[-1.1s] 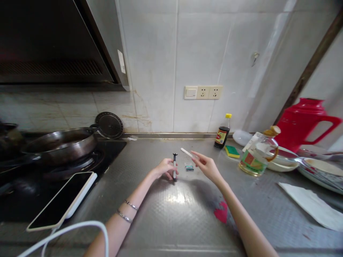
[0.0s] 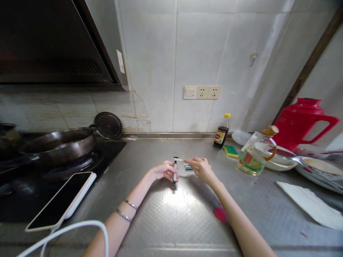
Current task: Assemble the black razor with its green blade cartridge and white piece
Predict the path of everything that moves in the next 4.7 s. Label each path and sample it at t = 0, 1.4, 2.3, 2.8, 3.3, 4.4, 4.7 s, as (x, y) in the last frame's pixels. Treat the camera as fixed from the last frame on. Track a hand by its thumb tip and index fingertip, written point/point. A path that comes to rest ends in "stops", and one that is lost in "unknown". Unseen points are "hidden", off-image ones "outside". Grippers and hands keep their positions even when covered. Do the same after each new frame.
left hand: (178, 173)/(177, 171) (177, 171)/(177, 168) (178, 170)/(178, 166) (179, 167)/(180, 160) (180, 168)/(180, 161) (176, 166)/(175, 159) (176, 165)/(176, 159)

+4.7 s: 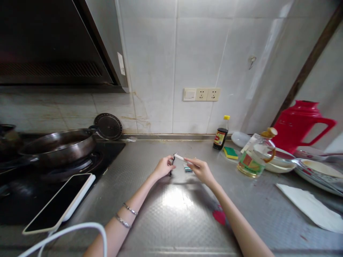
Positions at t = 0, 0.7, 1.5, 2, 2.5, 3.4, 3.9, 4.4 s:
black and silver razor handle: (172, 165) (176, 168) (178, 170) (178, 170) (178, 171) (177, 176) stops
left hand: (175, 167)/(175, 160) (179, 170)/(178, 166) (181, 172)/(180, 171) (181, 171)/(181, 173) (180, 171)/(181, 174) (180, 178)/(178, 177) stops

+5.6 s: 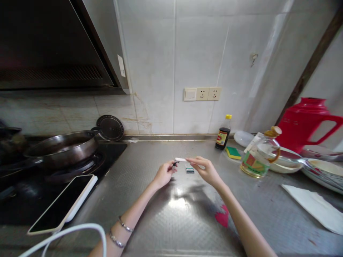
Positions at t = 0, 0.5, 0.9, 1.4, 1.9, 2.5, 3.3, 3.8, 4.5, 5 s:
black and silver razor handle: (174, 166) (173, 167) (173, 167) (174, 166) (174, 167) (172, 165) (165, 160) (164, 158) stops
white toothbrush: (190, 161) (189, 165) (190, 164) (190, 164) (189, 164) (189, 165) (194, 160) (190, 166) (184, 172) (184, 178)
left hand: (177, 171)/(178, 168) (177, 171)/(178, 169) (177, 170)/(178, 169) (178, 170)/(178, 168) (177, 169)/(177, 167) (171, 168)/(177, 163) (168, 162)/(169, 158) (168, 159)/(166, 155) stops
right hand: (192, 164)/(186, 159) (191, 166)/(185, 162) (192, 165)/(186, 161) (191, 166)/(186, 162) (191, 166)/(185, 163) (192, 166)/(186, 163) (194, 162)/(191, 159) (192, 167)/(189, 166) (187, 173)/(184, 175) (185, 175)/(183, 177)

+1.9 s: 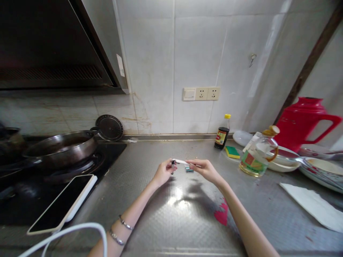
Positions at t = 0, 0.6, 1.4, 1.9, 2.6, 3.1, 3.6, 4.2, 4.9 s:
black and silver razor handle: (173, 166) (171, 165) (165, 160) (163, 157) (161, 157) (162, 157) (163, 158) (171, 165) (173, 167)
white toothbrush: (188, 163) (188, 164) (193, 159) (189, 166) (182, 173) (183, 178) stops
left hand: (177, 168)/(177, 166) (170, 167)/(176, 163) (168, 162)/(168, 157) (167, 159)/(165, 154) (166, 158)/(163, 153) (167, 159)/(164, 155) (167, 160)/(165, 155) (174, 167)/(173, 163) (176, 169)/(175, 165)
right hand: (190, 166)/(185, 162) (191, 165)/(185, 163) (193, 162)/(191, 159) (191, 166)/(188, 165) (186, 172)/(183, 175) (184, 174)/(182, 176) (182, 176)/(181, 177) (195, 165)/(192, 166) (191, 167)/(189, 168)

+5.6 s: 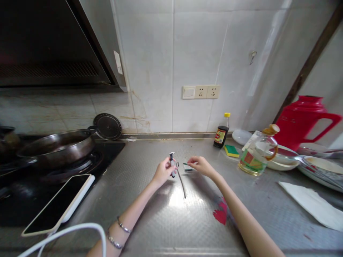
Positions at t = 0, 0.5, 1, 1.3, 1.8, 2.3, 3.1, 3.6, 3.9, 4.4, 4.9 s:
black and silver razor handle: (172, 164) (174, 165) (173, 164) (172, 164) (173, 164) (178, 170) (178, 171) (179, 171) (178, 171) (178, 173) (178, 174)
green blade cartridge: (187, 164) (181, 168) (181, 167) (181, 167) (181, 162) (181, 158) (180, 159) stops
left hand: (176, 167)/(176, 162) (179, 167)/(178, 162) (178, 166)/(175, 162) (178, 166)/(175, 162) (179, 167)/(176, 162) (184, 176)/(179, 171) (184, 177)/(178, 172) (184, 177)/(179, 173) (184, 177)/(179, 173) (185, 177)/(180, 177) (186, 177)/(180, 178)
right hand: (188, 164)/(187, 166) (183, 167)/(182, 170) (184, 168)/(181, 166) (183, 168)/(180, 167) (185, 161)/(183, 165) (186, 159)/(184, 162) (185, 160)/(182, 163) stops

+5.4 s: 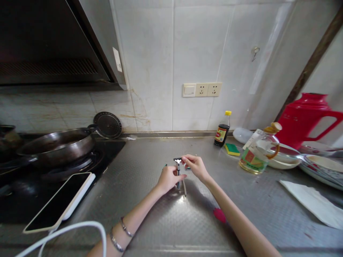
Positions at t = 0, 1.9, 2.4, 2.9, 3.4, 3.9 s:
black and silver razor handle: (178, 173) (178, 173) (179, 173) (176, 168) (169, 165) (174, 168)
green blade cartridge: (178, 158) (178, 159) (178, 158) (177, 153) (166, 152) (172, 156)
left hand: (186, 176)/(181, 176) (185, 175)/(181, 177) (187, 175)/(181, 177) (182, 168)/(179, 168) (172, 162)/(172, 159) (162, 156)/(164, 161)
right hand: (183, 158)/(180, 162) (183, 159)/(181, 163) (184, 158)/(182, 162) (184, 158)/(181, 157) (170, 177)/(176, 181) (175, 176)/(178, 183)

